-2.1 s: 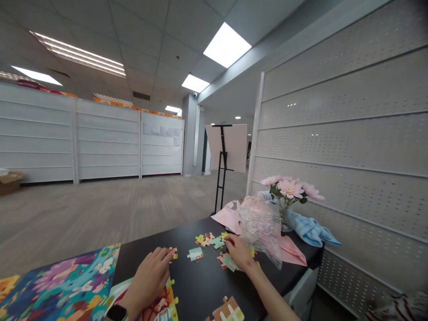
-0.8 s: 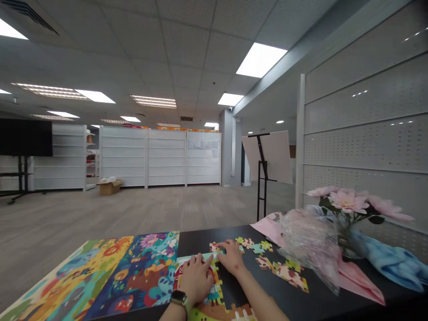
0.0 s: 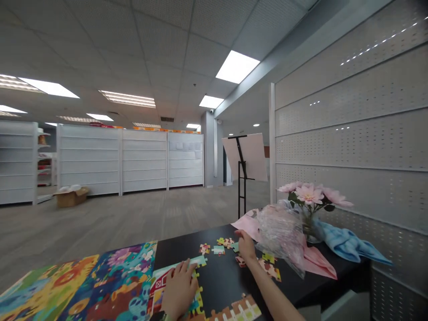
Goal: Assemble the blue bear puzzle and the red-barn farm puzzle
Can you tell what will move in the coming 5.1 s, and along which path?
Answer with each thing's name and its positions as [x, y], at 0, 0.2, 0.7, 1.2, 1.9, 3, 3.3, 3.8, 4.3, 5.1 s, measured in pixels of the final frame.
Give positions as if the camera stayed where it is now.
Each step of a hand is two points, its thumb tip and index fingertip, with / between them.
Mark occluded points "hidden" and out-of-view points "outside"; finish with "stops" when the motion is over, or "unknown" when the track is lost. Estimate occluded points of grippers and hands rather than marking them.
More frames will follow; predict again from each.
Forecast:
yellow-green puzzle piece: [244, 242] [244, 242] [241, 243] [238, 243] [203, 268] [203, 272] stops
green patterned puzzle piece: [269, 258] [269, 258] [269, 258] [269, 258] [269, 258] [269, 258] [268, 257] [254, 253] [213, 265] [215, 264]
right hand: [240, 241]/[234, 233] [249, 245]/[243, 235] [240, 242]/[242, 238] [239, 244]/[239, 244] [209, 265]/[208, 266] [269, 245]/[262, 243] [275, 263]/[269, 256] [257, 251]/[254, 247] [220, 261]/[216, 256] [216, 266]/[217, 262]

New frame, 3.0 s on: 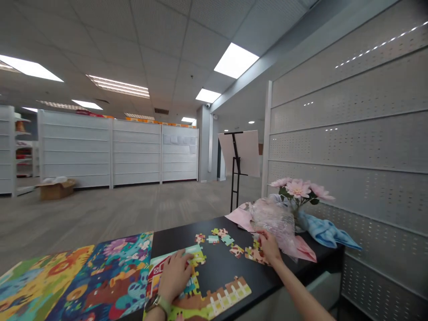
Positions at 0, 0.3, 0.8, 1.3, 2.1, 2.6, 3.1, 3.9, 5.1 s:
green patterned puzzle piece: [257, 243] [259, 245] [247, 242] [209, 252] [211, 252] [210, 257] stops
teal puzzle piece: [227, 240] [227, 240] [227, 240] [227, 240] [227, 240] [227, 240] [224, 238] [218, 244] [204, 245]
right hand: [260, 235]/[255, 233] [266, 250]/[260, 244] [249, 240]/[247, 237] [215, 250]/[212, 245] [211, 254]/[212, 250] [239, 237]/[233, 231] [227, 236]/[224, 230] [221, 239]/[221, 238] [211, 243]/[207, 240]

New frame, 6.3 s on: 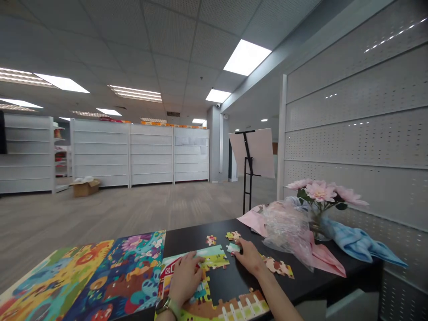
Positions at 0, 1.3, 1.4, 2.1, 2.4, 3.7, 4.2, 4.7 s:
blue cloud puzzle piece: [233, 248] [231, 257] [231, 258] [230, 253] [226, 248] stops
pink and brown puzzle piece: hidden hidden hidden hidden hidden [252, 256] [240, 259] [240, 259]
right hand: [239, 252]/[235, 247] [239, 263]/[232, 261] [240, 264]/[231, 257] [237, 256]/[232, 257] [232, 252]/[226, 253] [254, 257]/[251, 253] [268, 245]/[261, 242] [282, 265]/[278, 262]

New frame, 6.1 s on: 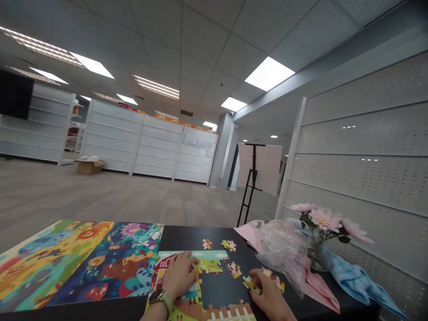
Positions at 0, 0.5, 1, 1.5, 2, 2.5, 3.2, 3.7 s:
green and pink puzzle piece: [229, 245] [229, 245] [229, 245] [229, 245] [229, 245] [230, 248] [234, 249] [237, 251]
lime green puzzle piece: [249, 283] [242, 266] [222, 263] stops
right hand: [256, 291]/[249, 276] [246, 273]/[240, 266] [232, 270]/[222, 265] [228, 269]/[223, 269] [238, 263]/[230, 247] [234, 254]/[232, 250] [238, 251]/[236, 246] [204, 244]/[205, 236]

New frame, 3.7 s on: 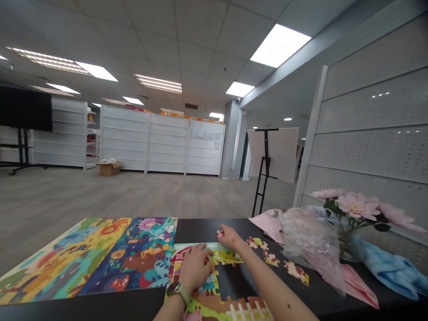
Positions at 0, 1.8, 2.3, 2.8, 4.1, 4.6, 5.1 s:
pink and red puzzle piece: [220, 234] [223, 271] stops
green and pink puzzle piece: [253, 243] [254, 242] [247, 252] [242, 257] stops
pink and brown puzzle piece: [262, 244] [265, 243] [253, 243] stops
left hand: [207, 264]/[213, 256] [213, 268]/[212, 257] [211, 264]/[213, 258] [210, 263]/[213, 257] [217, 266]/[213, 257] [223, 283]/[215, 256] [212, 263]/[213, 256]
right hand: [219, 237]/[219, 229] [264, 249]/[259, 244] [254, 259]/[248, 250] [237, 299]/[231, 299] [234, 301]/[227, 302] [248, 301]/[237, 289] unknown

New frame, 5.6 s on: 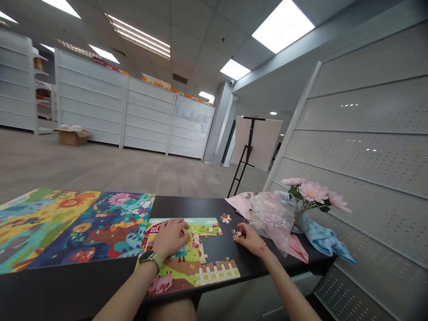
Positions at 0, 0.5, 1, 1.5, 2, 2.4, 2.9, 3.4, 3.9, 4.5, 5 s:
brown cow puzzle piece: [237, 235] [222, 245] [220, 251] [221, 241] [218, 242] [218, 241] [220, 242] [220, 242] hidden hidden hidden
pale pink cow puzzle piece: [255, 240] [255, 240] [255, 240] [255, 240] [255, 240] [255, 240] [254, 240] [231, 242] [212, 244] [218, 240] [215, 243]
right hand: [237, 240]/[236, 230] [224, 239]/[225, 238] [219, 245]/[221, 244] [222, 234]/[227, 240] [222, 238]/[220, 238] [222, 237]/[222, 241] [252, 240]/[247, 235] [238, 248]/[233, 239] [221, 252]/[212, 238] [225, 240]/[220, 234] [217, 247]/[212, 243]

